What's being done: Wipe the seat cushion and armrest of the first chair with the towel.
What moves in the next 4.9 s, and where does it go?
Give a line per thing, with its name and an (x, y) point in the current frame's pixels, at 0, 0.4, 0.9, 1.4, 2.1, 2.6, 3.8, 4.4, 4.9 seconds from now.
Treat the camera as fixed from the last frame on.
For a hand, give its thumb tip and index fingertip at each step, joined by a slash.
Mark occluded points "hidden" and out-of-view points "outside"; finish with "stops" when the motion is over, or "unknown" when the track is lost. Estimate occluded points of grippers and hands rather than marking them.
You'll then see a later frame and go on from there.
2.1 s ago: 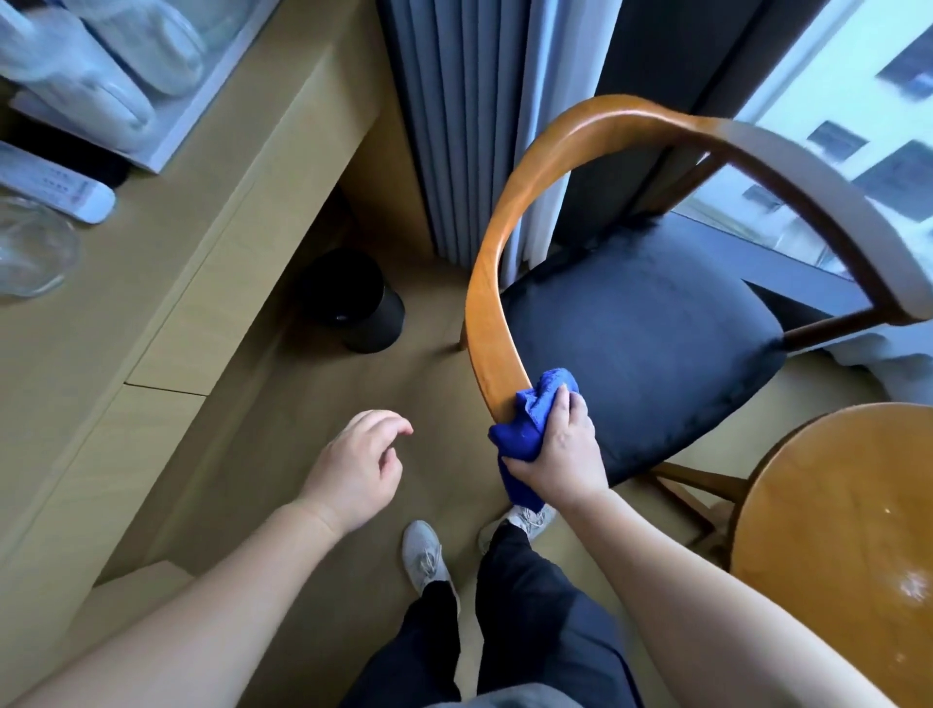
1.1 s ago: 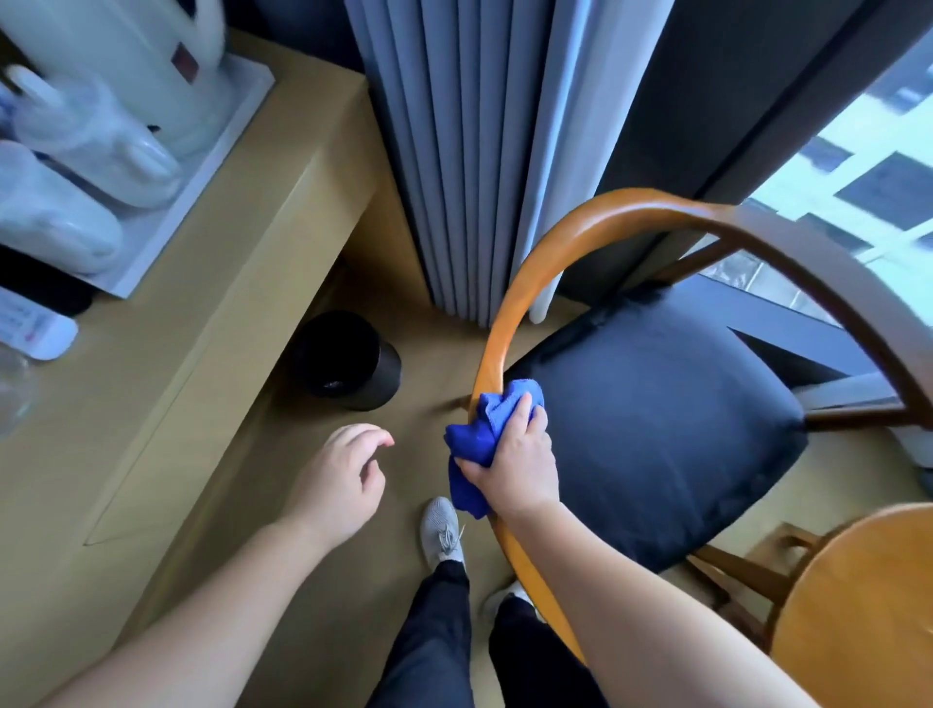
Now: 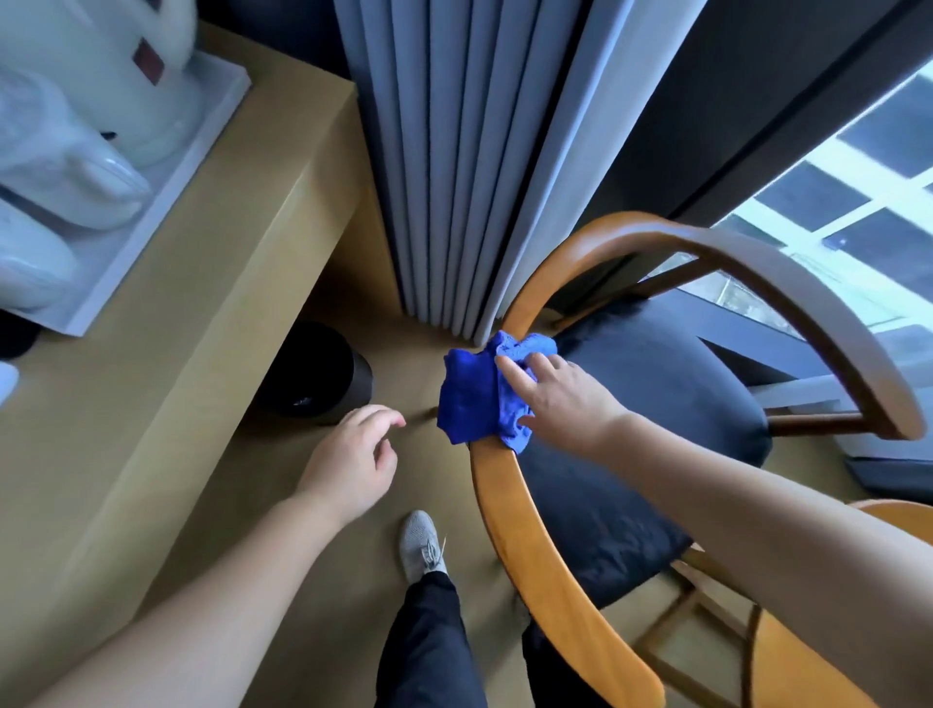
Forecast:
blue towel: (491, 391) (494, 385) (495, 342) (512, 298) (581, 237) (652, 235) (807, 299) (870, 375) (893, 426)
left hand: (383, 443)/(400, 423) (392, 468)/(406, 446) (429, 436)/(440, 417) (456, 399)/(467, 381) (509, 341)/(515, 327) (547, 321)/(557, 310) (667, 348)/(678, 339) (717, 382)/(735, 375) (697, 400)/(711, 394)
right hand: (533, 422)/(507, 360) (529, 421)/(460, 404) (531, 351)/(484, 335) (560, 320)/(516, 291) (602, 280)/(580, 221) (653, 261)/(658, 207) (787, 330)/(826, 271) (839, 405)/(900, 349) (906, 457)/outside

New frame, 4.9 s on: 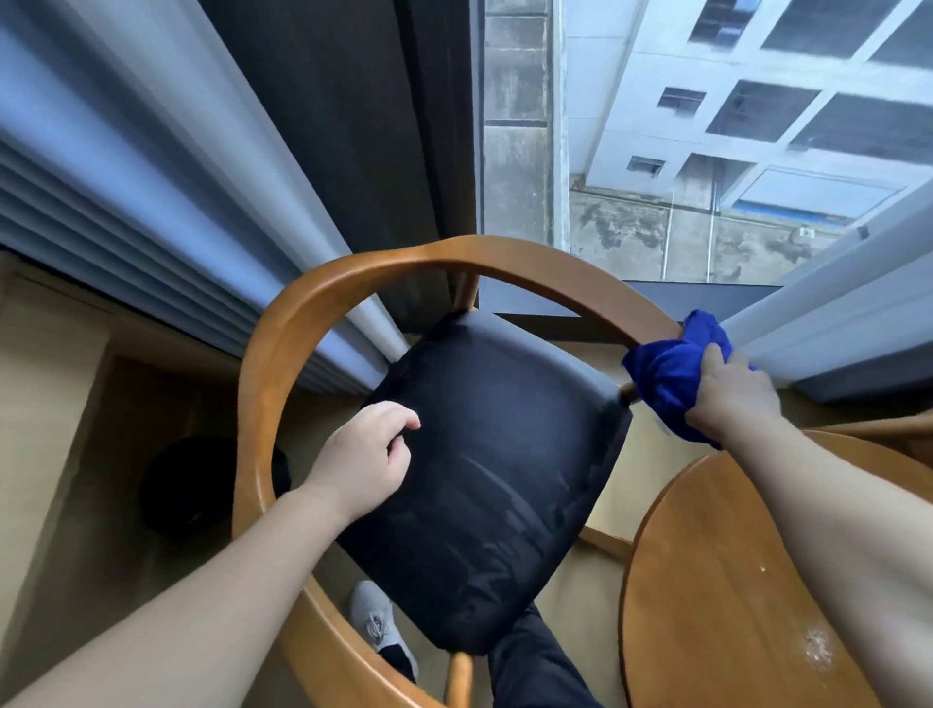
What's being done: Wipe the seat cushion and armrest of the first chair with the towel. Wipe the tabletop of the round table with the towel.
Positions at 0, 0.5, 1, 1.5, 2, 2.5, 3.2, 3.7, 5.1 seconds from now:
blue towel: (679, 374) (578, 353) (379, 303) (323, 344) (339, 323) (281, 402) (200, 574) outside outside
left hand: (397, 437)/(415, 424) (266, 436)/(265, 381) (241, 437)/(227, 378) (235, 457)/(240, 377) (177, 453)/(193, 392) (139, 491)/(167, 431) (58, 525)/(116, 462) outside outside
right hand: (695, 403)/(717, 351) (555, 389)/(589, 349) (370, 327)/(407, 282) (308, 378)/(336, 316) (323, 344)/(362, 300) (271, 434)/(291, 380) (226, 647)/(185, 526) outside outside

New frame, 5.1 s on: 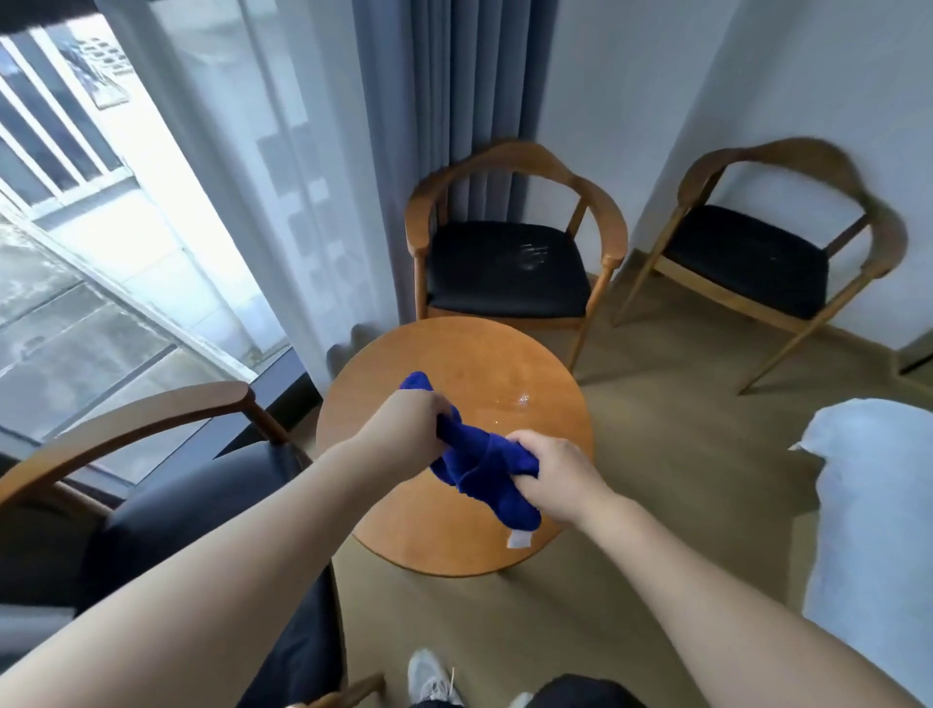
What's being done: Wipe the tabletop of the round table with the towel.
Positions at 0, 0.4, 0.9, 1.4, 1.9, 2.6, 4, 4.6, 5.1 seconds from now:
blue towel: (477, 460) (521, 484) (593, 411) (635, 433) (593, 411) (529, 404) (515, 407) (561, 435) (497, 402)
left hand: (438, 434)/(450, 427) (487, 448)/(484, 444) (553, 418)/(547, 419) (603, 453)/(601, 452) (573, 437)/(570, 434) (536, 482)/(505, 475) (552, 508)/(493, 499) (537, 498)/(495, 494) (522, 507)/(493, 493)
right hand: (516, 474)/(499, 461) (564, 469)/(541, 459) (617, 396)/(597, 397) (647, 404)/(632, 412) (590, 383)/(581, 391) (526, 408)/(505, 376) (504, 443)/(479, 414) (554, 477)/(529, 442) (492, 438)/(463, 417)

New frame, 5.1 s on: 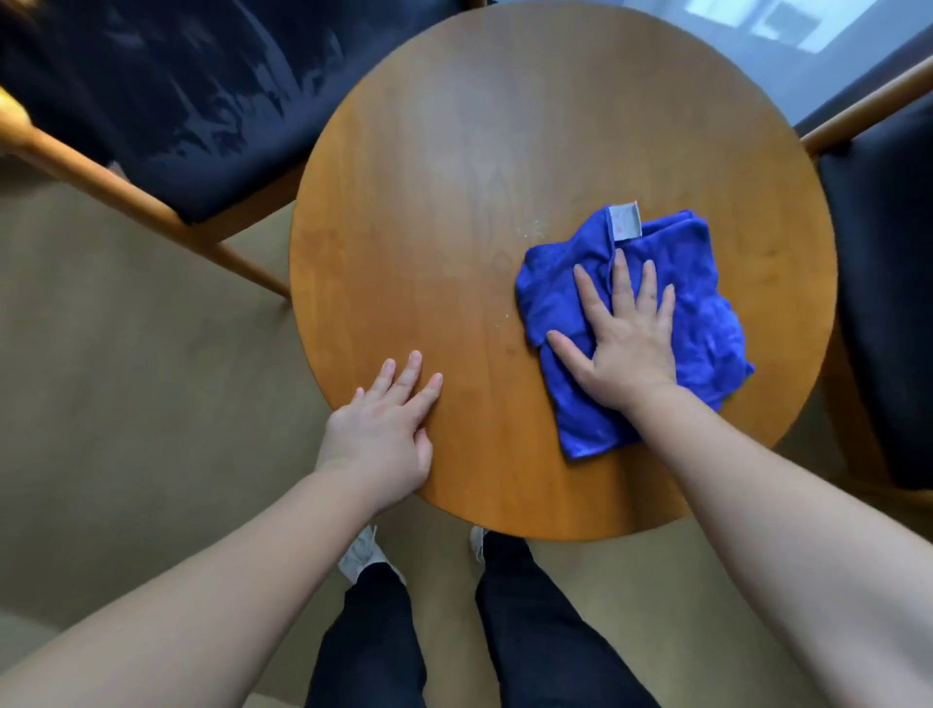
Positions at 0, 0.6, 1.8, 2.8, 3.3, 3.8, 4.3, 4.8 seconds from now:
blue towel: (630, 327) (593, 244) (499, 407) (467, 253) (387, 345) (382, 202) (433, 128) (508, 138)
left hand: (428, 416)/(442, 357) (361, 442)/(390, 395) (301, 375)/(331, 307) (232, 412)/(272, 356) (187, 409)/(224, 357) (211, 359)/(244, 307) (317, 289)/(353, 243) (390, 265)/(395, 208)
right hand: (550, 334)/(581, 270) (488, 233)/(542, 168) (411, 418)/(431, 357) (377, 248)/(412, 190) (298, 374)/(315, 309) (300, 242)/(305, 175) (343, 142)/(356, 75) (417, 131)/(444, 70)

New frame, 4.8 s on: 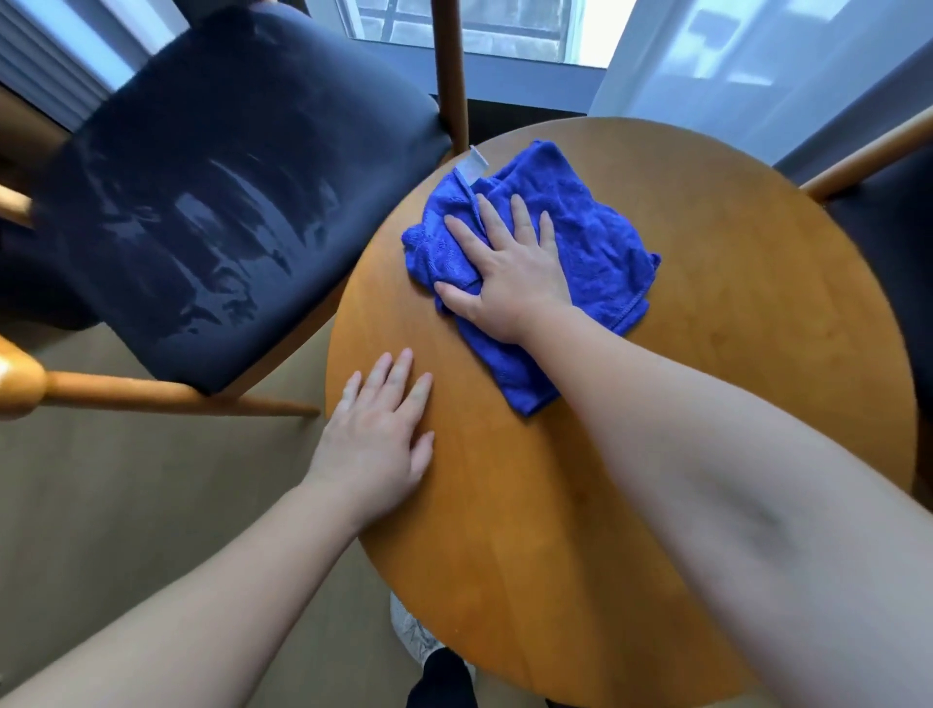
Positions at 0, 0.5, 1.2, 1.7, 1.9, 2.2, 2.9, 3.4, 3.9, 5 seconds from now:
blue towel: (531, 269) (660, 302) (552, 214) (697, 201) (748, 218) (798, 250) (870, 364) (831, 370) (679, 292) (909, 572)
left hand: (436, 427)/(429, 362) (497, 426)/(474, 319) (483, 434)/(464, 327) (484, 427)/(461, 323) (488, 427)/(461, 321) (487, 429)/(458, 322) (487, 430)/(458, 320) (482, 429)/(457, 322) (484, 429)/(459, 323) (572, 476)/(562, 418)
right hand: (438, 281)/(452, 213) (564, 301)/(587, 238) (456, 220)/(476, 157) (595, 186)/(624, 129) (646, 193)/(681, 138) (709, 218)/(748, 169) (815, 312)/(867, 278) (738, 314)/(801, 288) (575, 270)/(624, 213) (906, 491)/outside

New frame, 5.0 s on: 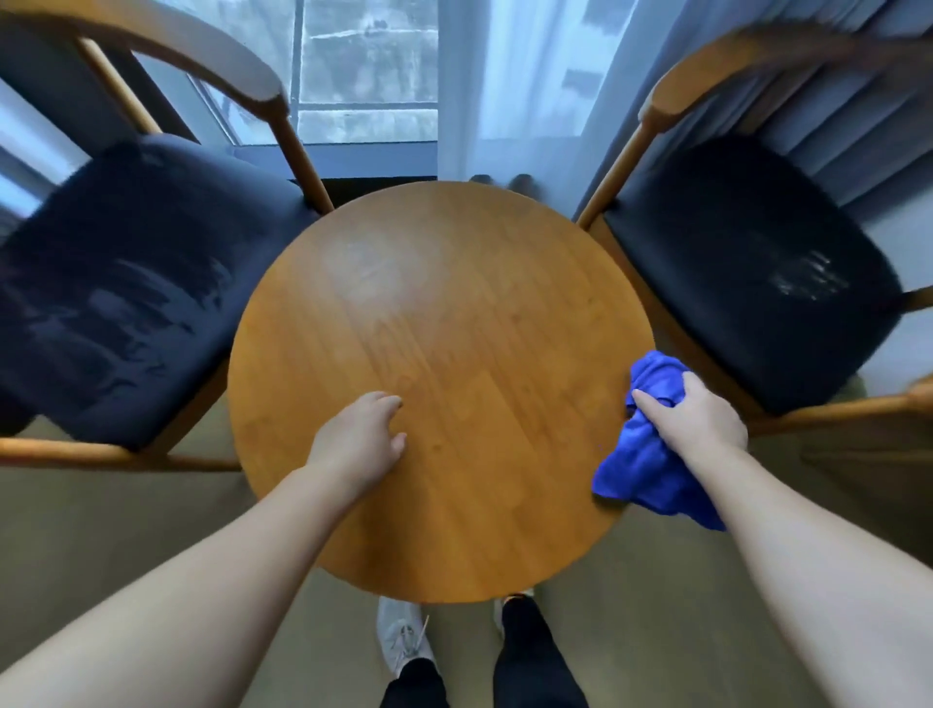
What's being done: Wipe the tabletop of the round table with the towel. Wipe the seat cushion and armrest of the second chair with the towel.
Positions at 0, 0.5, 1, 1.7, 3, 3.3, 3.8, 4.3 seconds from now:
blue towel: (659, 445) (748, 632) outside outside (914, 137) (802, 134) (712, 181) (683, 194)
left hand: (408, 424)/(401, 389) (687, 678)/(652, 506) outside outside (800, 69)/(784, 69) (707, 71)/(686, 64) (680, 68)/(661, 81) (677, 74)/(659, 83)
right hand: (639, 390)/(676, 395) (779, 532)/(811, 398) outside outside (930, 125)/(912, 119) (795, 131)/(795, 116) (728, 227)/(688, 163) (692, 219)/(676, 192)

